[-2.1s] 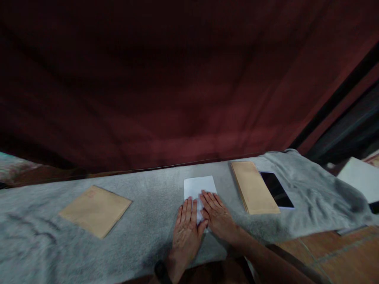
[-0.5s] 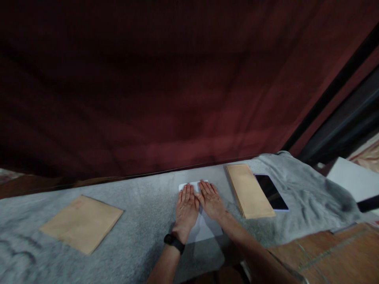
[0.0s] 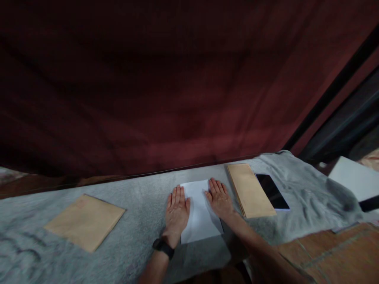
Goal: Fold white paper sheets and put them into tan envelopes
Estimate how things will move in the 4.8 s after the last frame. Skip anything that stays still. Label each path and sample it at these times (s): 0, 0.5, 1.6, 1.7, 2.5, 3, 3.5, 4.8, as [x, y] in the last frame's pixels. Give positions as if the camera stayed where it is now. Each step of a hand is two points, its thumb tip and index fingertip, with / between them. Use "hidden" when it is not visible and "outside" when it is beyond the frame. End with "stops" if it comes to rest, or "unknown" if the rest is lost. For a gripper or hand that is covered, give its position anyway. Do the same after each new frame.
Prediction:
white paper sheet: [199, 209] [198, 207] [199, 207] [199, 205] [198, 200] stops
left hand: [186, 200]/[182, 188] [198, 220]/[198, 203] [186, 239]/[199, 220] [185, 234]/[197, 218] [184, 208]/[181, 196] [184, 211]/[185, 201] [200, 213]/[200, 199] [199, 214]/[189, 197]
right hand: [207, 192]/[210, 181] [203, 211]/[200, 197] [221, 214]/[210, 204] [220, 210]/[209, 204] [218, 202]/[215, 191] [218, 204]/[215, 194] [205, 201]/[203, 192] [214, 196]/[212, 190]

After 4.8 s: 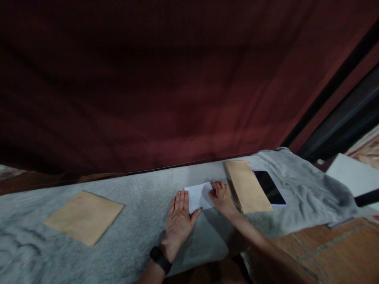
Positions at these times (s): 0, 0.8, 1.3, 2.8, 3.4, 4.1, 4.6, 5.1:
white paper sheet: [197, 198] [198, 195] [189, 186] [195, 203] stops
left hand: [197, 210]/[187, 194] [201, 210]/[191, 191] [196, 203]/[195, 186] [178, 212]/[181, 206] [200, 209]/[197, 195] [191, 211]/[195, 193] [187, 208]/[184, 193] [189, 206]/[182, 193]
right hand: [213, 192]/[210, 187] [207, 185]/[209, 185] [200, 186]/[201, 187] [211, 200]/[208, 199] [211, 199]/[208, 195] [196, 209]/[194, 195] [200, 206]/[202, 191] [204, 205]/[207, 190]

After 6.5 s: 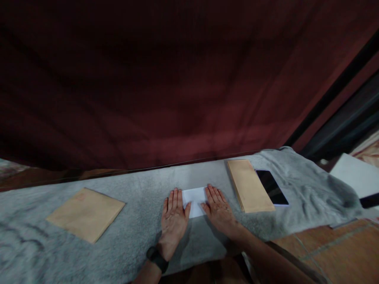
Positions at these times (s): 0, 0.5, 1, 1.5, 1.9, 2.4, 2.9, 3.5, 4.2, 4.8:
left hand: [187, 205]/[179, 192] [190, 205]/[180, 191] [191, 205]/[180, 192] [190, 205]/[179, 192] [190, 205]/[180, 192] [189, 205]/[179, 192] [199, 208]/[195, 193] [194, 204]/[187, 192] [182, 196]/[180, 185] [179, 192]/[178, 196]
right hand: [203, 205]/[206, 189] [207, 209]/[207, 192] [212, 214]/[206, 199] [221, 248]/[216, 250] [212, 251]/[211, 257] [204, 209]/[201, 196] [206, 209]/[201, 196] [208, 195]/[203, 186] [205, 191]/[203, 192] [204, 193]/[206, 196]

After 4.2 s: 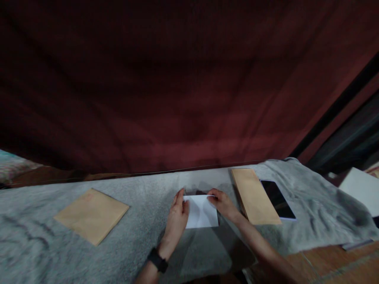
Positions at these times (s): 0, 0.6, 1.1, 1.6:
white paper sheet: [200, 211] [197, 210] [202, 199] [207, 202]
left hand: [186, 202]/[184, 191] [184, 198]/[182, 202] [190, 199]/[188, 199] [142, 206]/[142, 201]
right hand: [210, 199]/[207, 200] [209, 200]/[210, 204] [214, 194]/[214, 197] [217, 196]/[215, 191]

